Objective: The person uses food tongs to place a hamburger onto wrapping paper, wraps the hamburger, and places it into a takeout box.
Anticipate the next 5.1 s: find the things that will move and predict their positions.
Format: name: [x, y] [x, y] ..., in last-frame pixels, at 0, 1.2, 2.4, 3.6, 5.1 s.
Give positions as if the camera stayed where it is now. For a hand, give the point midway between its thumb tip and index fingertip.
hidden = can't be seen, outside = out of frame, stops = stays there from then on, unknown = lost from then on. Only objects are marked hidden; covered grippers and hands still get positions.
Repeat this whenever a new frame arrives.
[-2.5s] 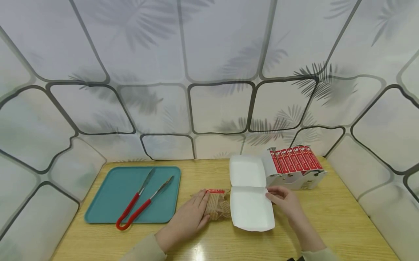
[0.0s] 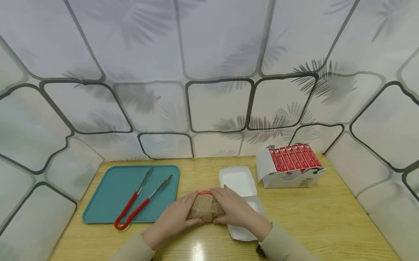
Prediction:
hamburger wrapped in brown paper: [206, 206] [217, 202] [246, 214] [245, 218] [238, 213]
left hand: [200, 205] [210, 200] [240, 212] [235, 212] [230, 210]
right hand: [211, 205] [223, 200] [252, 212] [254, 214] [246, 209]

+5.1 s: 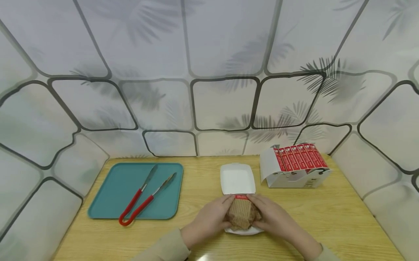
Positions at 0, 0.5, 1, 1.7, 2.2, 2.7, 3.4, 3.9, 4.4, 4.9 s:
white and green clamshell takeout box: [240, 194] [240, 196] [240, 197] [240, 197] [239, 197] [238, 197] [239, 197] [239, 199] [241, 206] [242, 209]
left hand: [233, 209] [231, 207] [224, 191] [219, 182] [220, 183] [219, 181] [219, 181] [220, 183] [221, 187] [225, 195]
right hand: [250, 208] [254, 200] [258, 190] [254, 187] [253, 187] [252, 185] [253, 183] [256, 181] [259, 185] [258, 191]

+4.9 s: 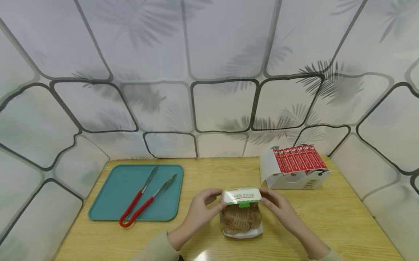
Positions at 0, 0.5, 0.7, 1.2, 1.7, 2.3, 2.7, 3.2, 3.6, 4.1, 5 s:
left hand: [225, 197] [226, 204] [227, 208] [227, 215] [226, 219] [232, 219] [238, 222] stops
right hand: [258, 192] [257, 199] [257, 201] [257, 209] [256, 214] [254, 219] [252, 221] [251, 221] [250, 223] stops

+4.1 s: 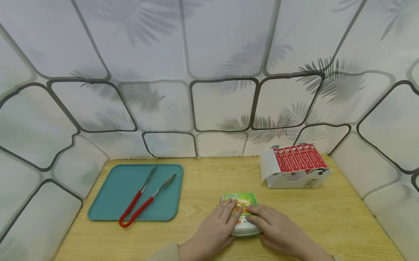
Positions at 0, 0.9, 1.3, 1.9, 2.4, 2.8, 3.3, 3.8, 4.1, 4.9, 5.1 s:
white and green clamshell takeout box: [242, 215] [242, 215] [242, 213] [241, 212] [240, 211] [238, 208] stops
left hand: [238, 222] [239, 219] [236, 218] [233, 213] [229, 201] stops
right hand: [251, 223] [249, 224] [249, 221] [252, 216] [251, 204] [250, 198] [248, 196] [241, 196] stops

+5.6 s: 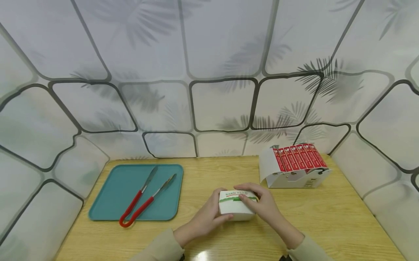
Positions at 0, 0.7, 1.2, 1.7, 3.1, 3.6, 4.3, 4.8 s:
white and green clamshell takeout box: [237, 205] [238, 205] [238, 206] [238, 205] [234, 200] [230, 195] stops
left hand: [230, 201] [231, 200] [231, 201] [231, 202] [228, 204] [224, 202] [223, 205] unknown
right hand: [237, 192] [236, 192] [237, 193] [241, 193] [242, 203] [241, 204] [238, 202] unknown

